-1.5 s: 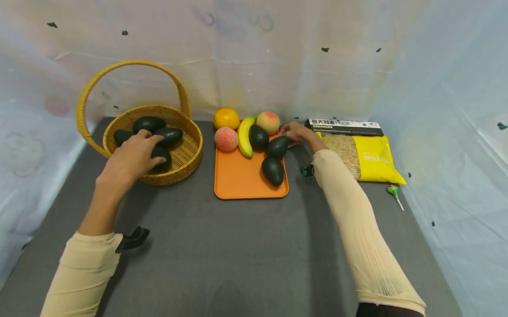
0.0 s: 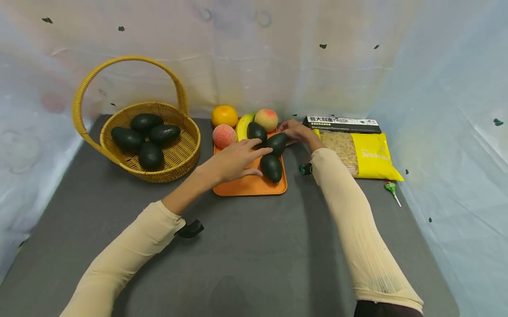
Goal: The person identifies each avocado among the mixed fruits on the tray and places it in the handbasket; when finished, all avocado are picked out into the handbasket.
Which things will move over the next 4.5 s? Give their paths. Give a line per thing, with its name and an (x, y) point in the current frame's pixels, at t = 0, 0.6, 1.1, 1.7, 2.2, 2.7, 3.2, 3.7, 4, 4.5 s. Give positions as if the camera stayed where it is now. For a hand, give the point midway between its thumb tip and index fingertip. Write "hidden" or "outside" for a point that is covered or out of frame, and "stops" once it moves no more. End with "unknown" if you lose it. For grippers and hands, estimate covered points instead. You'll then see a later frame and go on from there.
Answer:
dark green avocado: (271, 167) (272, 168) (272, 169) (271, 168) (268, 158) (250, 138) (218, 122) (187, 115) (179, 131) (182, 137)
left hand: (263, 163) (271, 169) (270, 170) (268, 170) (267, 159) (248, 141) (215, 122) (183, 119) (176, 131) (177, 140)

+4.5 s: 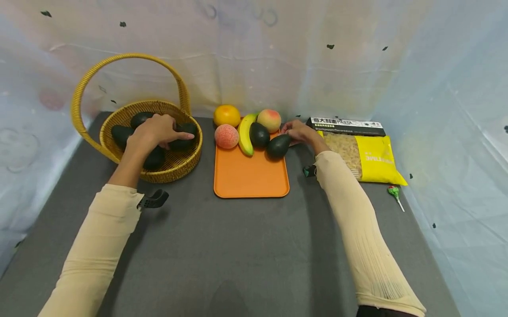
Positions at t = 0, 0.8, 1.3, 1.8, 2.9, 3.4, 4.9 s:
dark green avocado: (278, 146) (278, 146) (278, 146) (278, 146) (280, 145) (279, 147) (245, 125)
left hand: (179, 140) (176, 132) (185, 122) (226, 126) (283, 147) (281, 149) (245, 127)

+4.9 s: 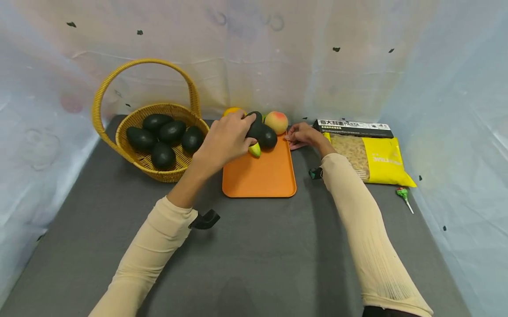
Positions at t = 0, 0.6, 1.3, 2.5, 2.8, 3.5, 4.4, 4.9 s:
dark green avocado: (252, 126) (209, 122) (176, 145) (171, 158) (170, 160) hidden (171, 159) (171, 159)
left hand: (253, 128) (207, 123) (176, 142) (166, 155) (176, 144) (227, 120) (265, 135) (269, 141)

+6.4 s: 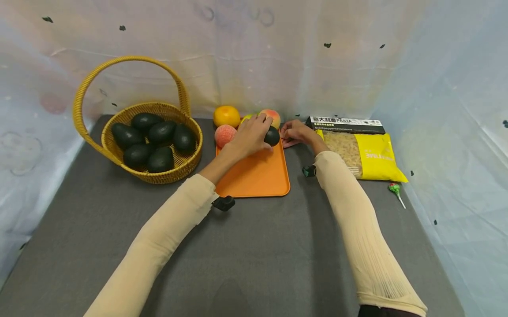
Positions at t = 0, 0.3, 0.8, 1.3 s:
dark green avocado: (268, 136) (264, 135) (247, 132) (204, 129)
left hand: (270, 137) (267, 137) (249, 132) (204, 130)

